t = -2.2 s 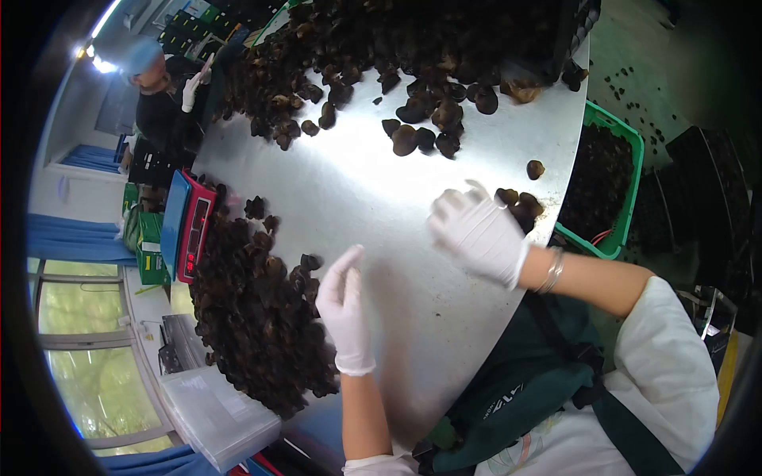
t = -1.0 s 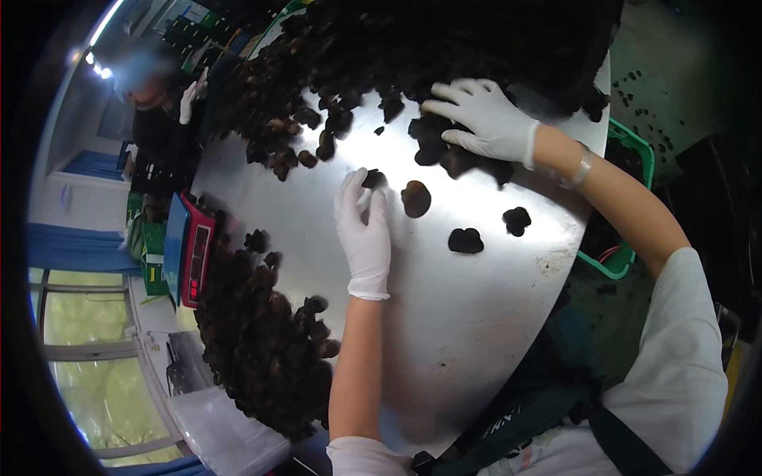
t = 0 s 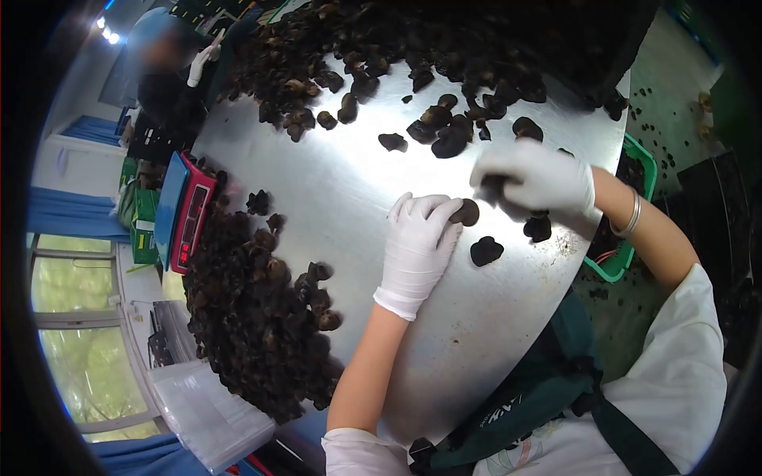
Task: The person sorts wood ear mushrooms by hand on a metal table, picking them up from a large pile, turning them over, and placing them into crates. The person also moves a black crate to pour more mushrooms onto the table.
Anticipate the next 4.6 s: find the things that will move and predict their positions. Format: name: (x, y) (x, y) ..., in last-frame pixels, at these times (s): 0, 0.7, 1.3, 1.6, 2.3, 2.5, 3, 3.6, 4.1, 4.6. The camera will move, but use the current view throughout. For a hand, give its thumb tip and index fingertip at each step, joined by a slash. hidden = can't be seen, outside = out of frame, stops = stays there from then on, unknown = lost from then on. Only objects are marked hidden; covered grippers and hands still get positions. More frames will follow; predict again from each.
brown oval wood ear mushroom: (466, 213) (400, 187) (631, 169) hidden hidden hidden hidden hidden hidden hidden
round dark wood ear mushroom: hidden hidden (399, 225) (399, 225) (399, 225) (399, 225) (399, 224) (418, 215) stops
dark brown wood ear mushroom: hidden (455, 233) (455, 233) (455, 233) (455, 233) (455, 233) (422, 255) (418, 267) stops
left hand: (449, 229)/(455, 201) (400, 198)/(398, 185) (613, 199)/(610, 145) (599, 322)/(612, 280) (438, 356)/(447, 343) (452, 321)/(456, 300) (414, 269)/(413, 249) (374, 233)/(382, 211) (378, 240)/(385, 217) (391, 238)/(391, 212)
right hand: (506, 190)/(481, 184) (429, 140)/(430, 115) (731, 191)/(740, 164) (653, 192)/(656, 168) (645, 183)/(649, 166) (639, 176)/(641, 154) (513, 211)/(484, 163) (492, 245)/(473, 228) (485, 121)/(467, 101) (493, 275)/(472, 260)

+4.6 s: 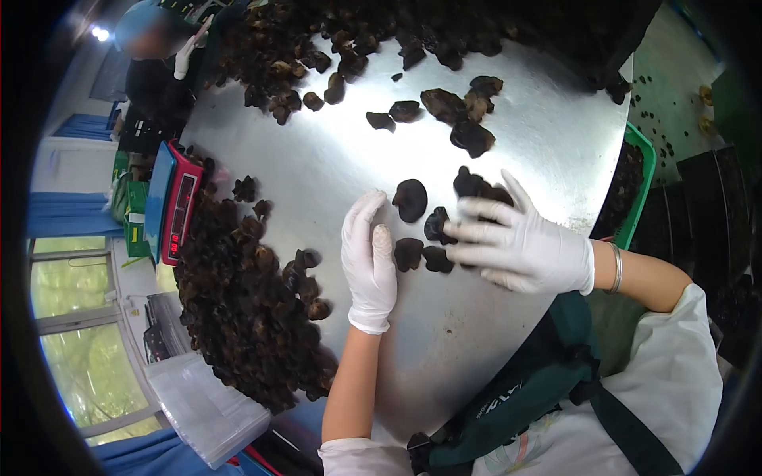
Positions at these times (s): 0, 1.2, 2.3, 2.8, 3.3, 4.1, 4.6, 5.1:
left hand: (378, 223)/(379, 196) (369, 217)/(380, 197) (406, 238)/(406, 197) (391, 240)/(384, 198) (402, 232)/(387, 197) (402, 227)/(390, 197) stops
right hand: (488, 262)/(465, 246) (640, 179)/(650, 160) (662, 188)/(670, 166) (437, 8)/outside (470, 129)/(449, 87) (446, 102)/(443, 81) (636, 134)/(643, 121) (503, 224)/(492, 211)

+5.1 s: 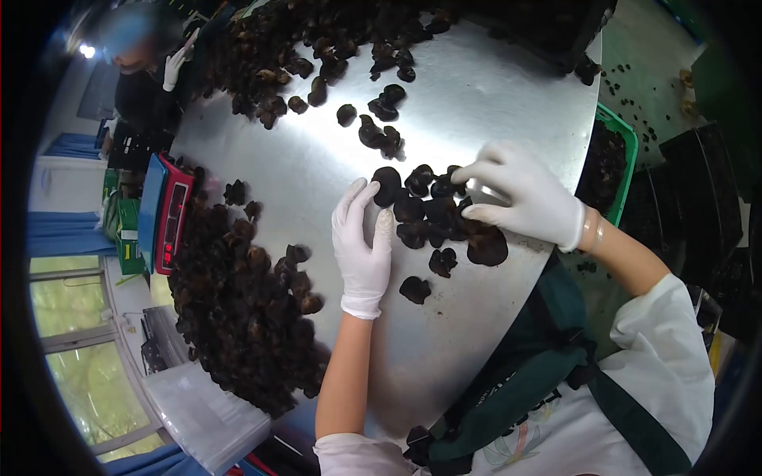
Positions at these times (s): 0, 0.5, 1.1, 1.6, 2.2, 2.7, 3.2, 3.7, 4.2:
small black wood ear mushroom: (414, 289) (414, 289) (414, 289) (367, 298) (388, 308) (377, 292) hidden hidden hidden
large reddish-brown wood ear mushroom: (486, 246) (486, 246) (486, 246) (486, 246) (486, 246) (432, 212) hidden hidden hidden
left hand: (385, 211)/(376, 186) (415, 236)/(413, 192) (407, 293)/(376, 250) (370, 287)/(365, 261) (365, 320)/(321, 281) (389, 287)/(335, 240) (323, 312)/(274, 287) (366, 299)/(326, 262) (333, 173)/(300, 157)
right hand: (481, 200)/(470, 189) (550, 212)/(548, 160) (419, 226)/(390, 201) (445, 99)/(429, 89) (474, 158)/(444, 113) (445, 218)/(379, 152) (304, 311)/(270, 288) (331, 48)/(326, 13) (393, 18)/(390, 9)

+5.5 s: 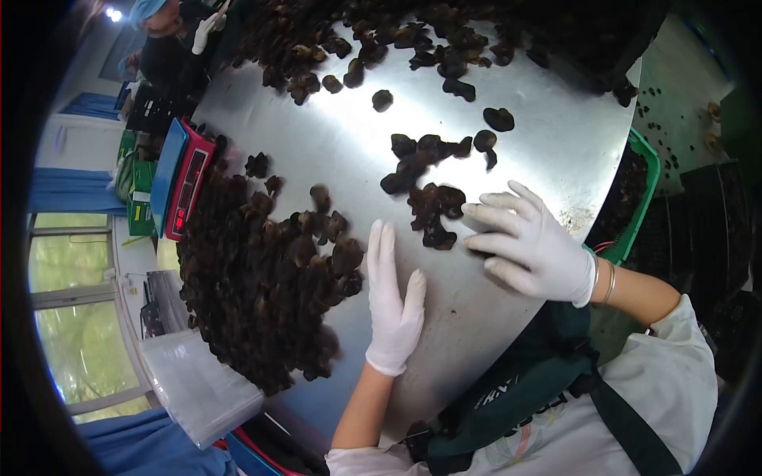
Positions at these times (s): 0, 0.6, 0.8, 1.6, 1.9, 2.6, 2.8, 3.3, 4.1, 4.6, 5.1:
lobed dark wood ear mushroom: hidden (439, 289) (439, 289) (439, 289) (439, 289) (439, 289) (439, 289) (439, 289) (437, 292) (389, 338) (407, 338)
wood ear mushroom with tan patch: (435, 202) (382, 227) (405, 216) hidden hidden hidden hidden hidden hidden hidden hidden
pointed dark wood ear mushroom: (399, 180) (399, 180) (399, 180) (399, 180) (408, 167) (384, 224) (351, 256) (363, 290) hidden hidden hidden
left hand: (415, 270)/(388, 227) (369, 239)/(371, 227) (402, 236)/(389, 207) (393, 221)/(382, 184) (398, 190)/(394, 164) (379, 239)/(371, 216) (356, 268)/(343, 252) (356, 302)/(350, 290) (363, 325)/(336, 296) (402, 353)/(359, 315) (399, 356)/(364, 318)
right hand: (495, 260)/(478, 241) (504, 200)/(488, 185) (483, 216)/(459, 185) (656, 106)/(659, 92) (571, 143)/(558, 127) (471, 208)/(438, 178) (463, 206)/(431, 178) (544, 221)/(533, 201) (444, 316)/(420, 273) (399, 348)/(398, 331) (411, 349)/(415, 343)

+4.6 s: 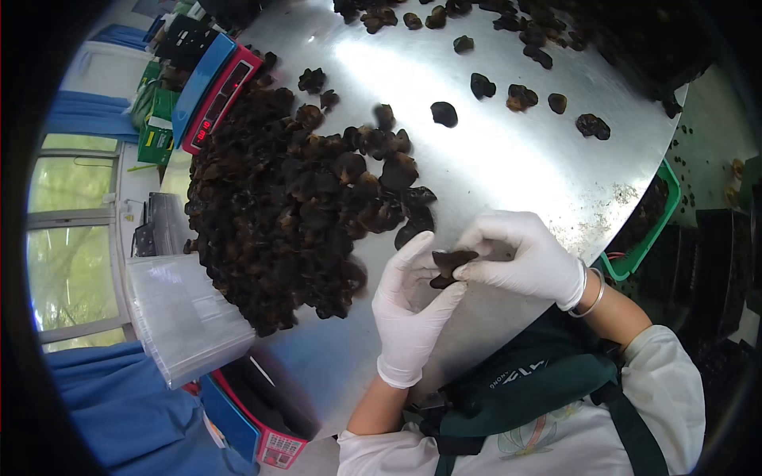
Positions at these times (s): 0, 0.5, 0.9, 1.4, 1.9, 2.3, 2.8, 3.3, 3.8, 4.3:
lobed dark wood ear mushroom: (450, 265) (469, 269) (475, 263) hidden hidden hidden hidden hidden hidden hidden
curled black wood ear mushroom: (482, 86) (482, 86) (482, 86) (482, 86) (461, 128) (502, 178) (499, 147) hidden hidden hidden
left hand: (462, 285)/(424, 232) (456, 289)/(423, 241) (467, 288)/(436, 239) (510, 234)/(519, 195) (413, 194)/(404, 151) (503, 197)/(494, 164) (512, 164)/(517, 138) (404, 163)/(402, 146) (490, 40)/(448, 17) (528, 109)/(517, 65)
right hand: (461, 278)/(463, 258) (478, 278)/(479, 274) (482, 274)/(486, 270) (487, 132)/(480, 110) (486, 151)/(470, 142) (525, 187)/(521, 157) (530, 111)/(518, 94) (693, 130)/(692, 122) (514, 17)/outside (584, 143)/(571, 111)

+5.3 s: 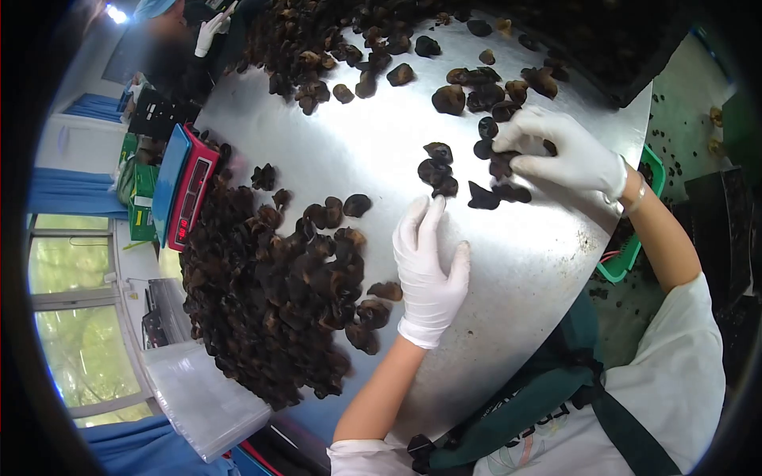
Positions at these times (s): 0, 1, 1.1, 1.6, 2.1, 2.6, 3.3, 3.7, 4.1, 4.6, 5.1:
brown cupped wood ear mushroom: (449, 100) (449, 100) (449, 100) (449, 100) (449, 100) (451, 98) (397, 183) hidden hidden hidden hidden
left hand: (455, 247)/(441, 201) (442, 315)/(419, 274) (466, 333)/(463, 300) (406, 268)/(400, 237) (435, 189)/(437, 153) (447, 131)/(439, 104) (387, 182)/(389, 160) (410, 251)/(401, 214) (399, 255)/(397, 229) (464, 157)/(465, 108) (466, 263)/(449, 213)
right hand: (521, 173)/(506, 153) (505, 229)/(478, 207) (502, 249)/(472, 221) (434, 200)/(420, 181) (503, 216)/(501, 202) (516, 119)/(505, 105) (482, 185)/(463, 166) (457, 264)/(438, 252) (579, 114)/(575, 97) (521, 101)/(504, 75) (561, 143)/(549, 117)

